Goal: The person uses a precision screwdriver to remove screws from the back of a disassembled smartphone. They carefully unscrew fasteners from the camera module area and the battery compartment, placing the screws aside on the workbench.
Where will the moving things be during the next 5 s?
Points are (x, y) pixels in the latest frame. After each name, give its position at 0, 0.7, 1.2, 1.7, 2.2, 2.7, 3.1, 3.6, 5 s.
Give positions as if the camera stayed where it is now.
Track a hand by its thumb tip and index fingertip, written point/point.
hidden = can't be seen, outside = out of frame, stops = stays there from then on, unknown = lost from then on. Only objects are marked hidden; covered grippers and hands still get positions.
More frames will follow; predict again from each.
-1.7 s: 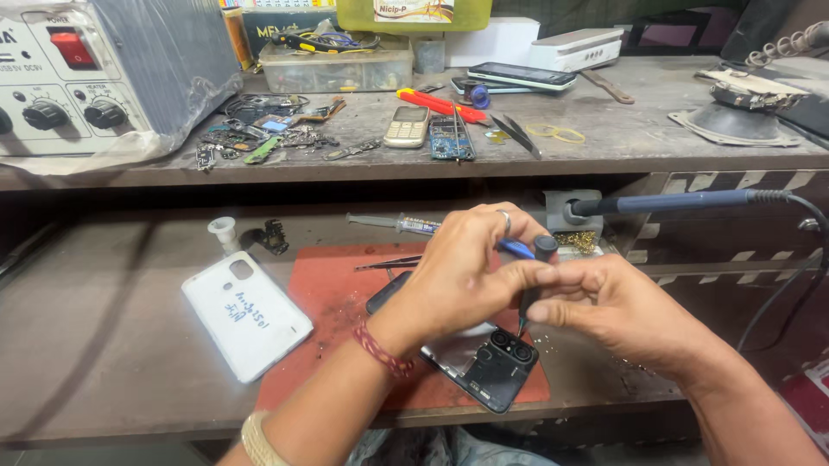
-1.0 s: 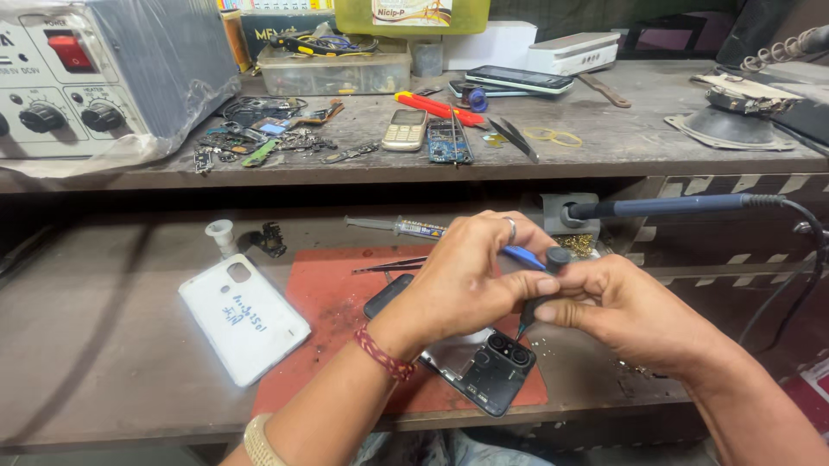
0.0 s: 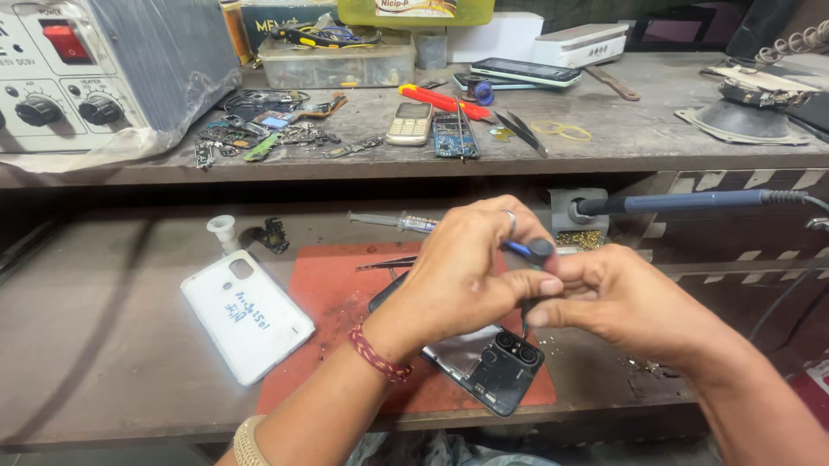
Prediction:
black and teal precision screwdriver: (532, 287) (534, 291) (534, 290) (540, 288) (540, 287) (529, 286) (532, 284) (548, 273) (542, 275)
black smartphone with back removed: (456, 344) (456, 344) (456, 344) (456, 344) (456, 344) (456, 344) (456, 344) (456, 344) (433, 349)
left hand: (552, 291)/(540, 257) (554, 284)/(552, 259) (555, 302)/(528, 264) (550, 280)/(543, 245) (567, 281)/(542, 240) (538, 281)/(538, 254) (559, 296)/(520, 251) (509, 301)/(517, 267) (481, 400)/(489, 352)
right hand: (538, 317)/(521, 303) (535, 315)/(518, 307) (530, 307)/(522, 310) (541, 307)/(527, 303) (528, 317)/(532, 310) (526, 310)/(502, 293) (522, 310)/(541, 312) (546, 288)/(516, 270) (536, 297)/(518, 277)

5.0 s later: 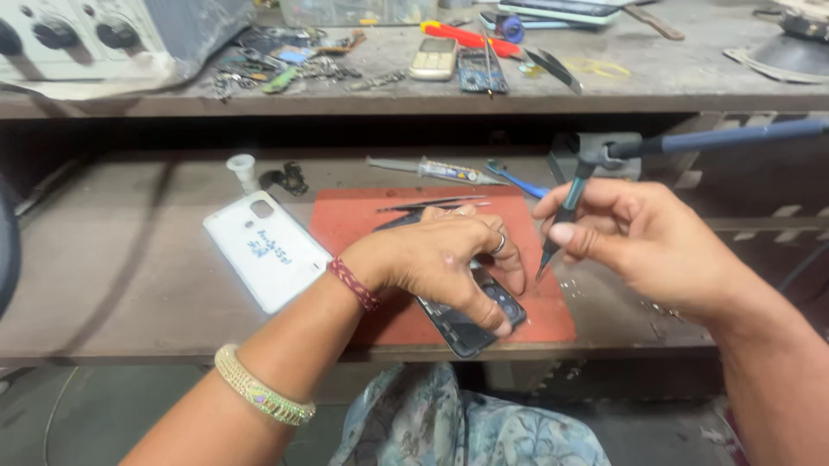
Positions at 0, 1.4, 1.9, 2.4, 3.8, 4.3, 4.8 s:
black and teal precision screwdriver: (565, 216) (541, 237) (532, 238) (534, 234) (523, 241) (531, 238) (525, 235)
left hand: (498, 337)/(506, 294) (496, 269)/(500, 255) (501, 268)/(493, 258) (503, 249)/(506, 241) (560, 254)/(512, 210) (544, 245)/(535, 243) (564, 257)/(498, 233)
right hand: (558, 238)/(539, 220) (544, 260)/(518, 242) (532, 268)/(511, 253) (528, 264)/(513, 251) (531, 266)/(527, 279) (534, 256)/(524, 277) (525, 285)/(515, 272)

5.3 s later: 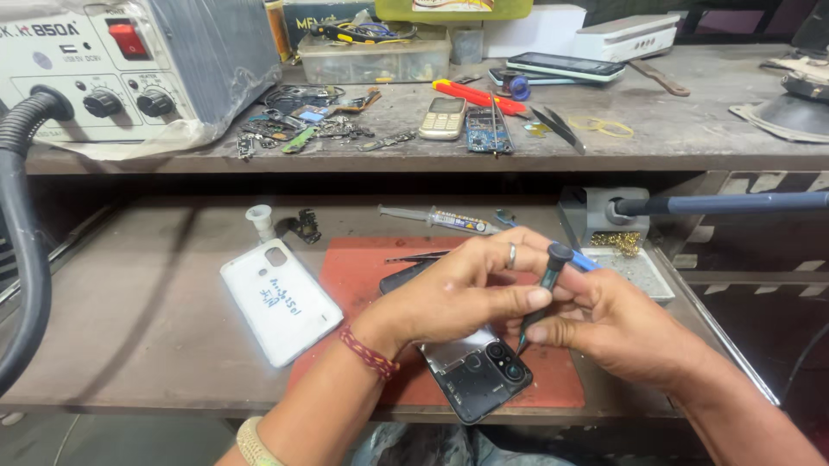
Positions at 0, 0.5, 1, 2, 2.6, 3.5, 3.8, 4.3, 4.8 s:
black and teal precision screwdriver: (540, 296) (531, 289) (524, 291) (530, 290) (520, 288) (528, 287) (524, 291) (526, 293) (532, 300)
left hand: (549, 298)/(575, 288) (552, 309)/(541, 276) (571, 320)/(498, 283) (556, 311)/(530, 276) (566, 316)/(488, 282) (517, 279)/(511, 293) (515, 284)/(513, 295) (512, 284)/(514, 291) (541, 264)/(576, 268)
right hand: (526, 332)/(502, 290) (529, 333)/(524, 333) (520, 337)/(544, 337) (524, 331)/(516, 323) (529, 325)/(507, 314) (531, 315)/(508, 297) (524, 323)/(496, 304) (526, 327)/(507, 310) (539, 331)/(508, 322)

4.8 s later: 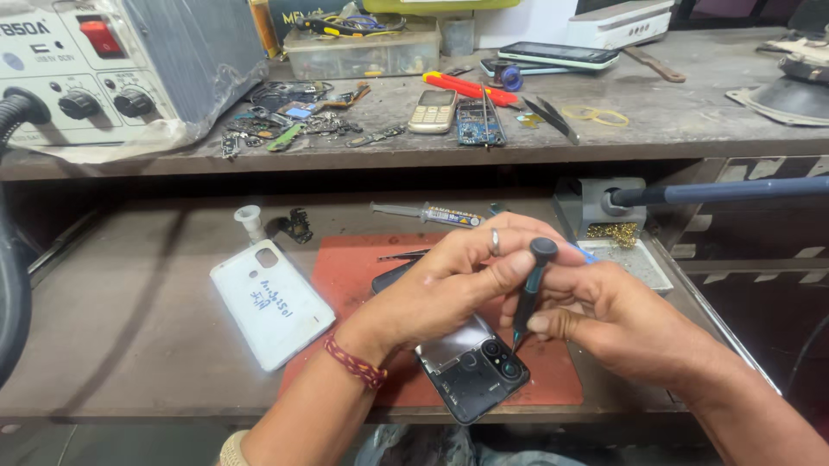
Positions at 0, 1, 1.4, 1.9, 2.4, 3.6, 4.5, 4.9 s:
left hand: (537, 257)/(574, 260) (560, 287)/(540, 276) (546, 297)/(544, 278) (558, 306)/(501, 269) (538, 286)/(565, 268) (542, 294)/(545, 279) (540, 275)/(568, 252) (529, 276)/(516, 261)
right hand: (537, 325)/(505, 317) (531, 328)/(524, 314) (530, 330)/(514, 321) (521, 328)/(562, 325) (522, 325)/(501, 291) (516, 329)/(503, 322) (516, 329)/(489, 310) (525, 326)/(492, 314)

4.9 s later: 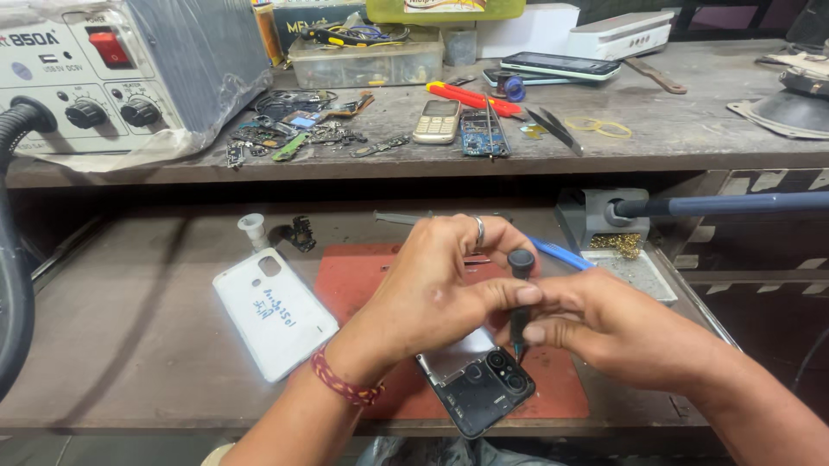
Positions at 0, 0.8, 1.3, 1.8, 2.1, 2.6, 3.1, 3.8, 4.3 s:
left hand: (532, 290)/(519, 274) (525, 294)/(549, 258) (529, 290)/(531, 255) (553, 295)/(537, 261) (522, 297)/(556, 265) (544, 299)/(506, 258) (544, 301)/(517, 254) (525, 305)/(531, 285) (551, 299)/(508, 265)
right hand: (527, 338)/(494, 326) (523, 339)/(505, 321) (524, 332)/(495, 318) (520, 335)/(521, 327) (525, 333)/(506, 324) (529, 329)/(514, 323) (506, 332)/(526, 320) (535, 330)/(507, 266) (507, 337)/(526, 322)

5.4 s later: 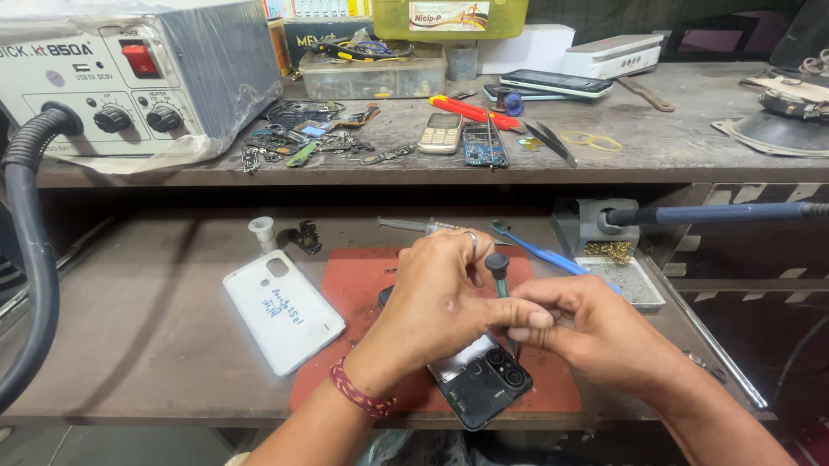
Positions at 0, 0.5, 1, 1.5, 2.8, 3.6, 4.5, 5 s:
black and teal precision screwdriver: (506, 307) (520, 305) (517, 307) (526, 306) (557, 279) (557, 277) (566, 275) (565, 262)
left hand: (543, 321)/(462, 289) (534, 299)/(541, 286) (546, 316)/(491, 285) (533, 303)/(542, 279) (508, 359)/(517, 349) (502, 350)/(513, 358) (495, 357)/(505, 358) (506, 274)/(498, 270)
right hand: (514, 336)/(508, 336) (529, 328)/(506, 320) (516, 341)/(512, 340) (526, 338)/(512, 333) (545, 309)/(536, 299) (545, 311)/(536, 303) (550, 303)/(543, 291) (542, 285)/(540, 273)

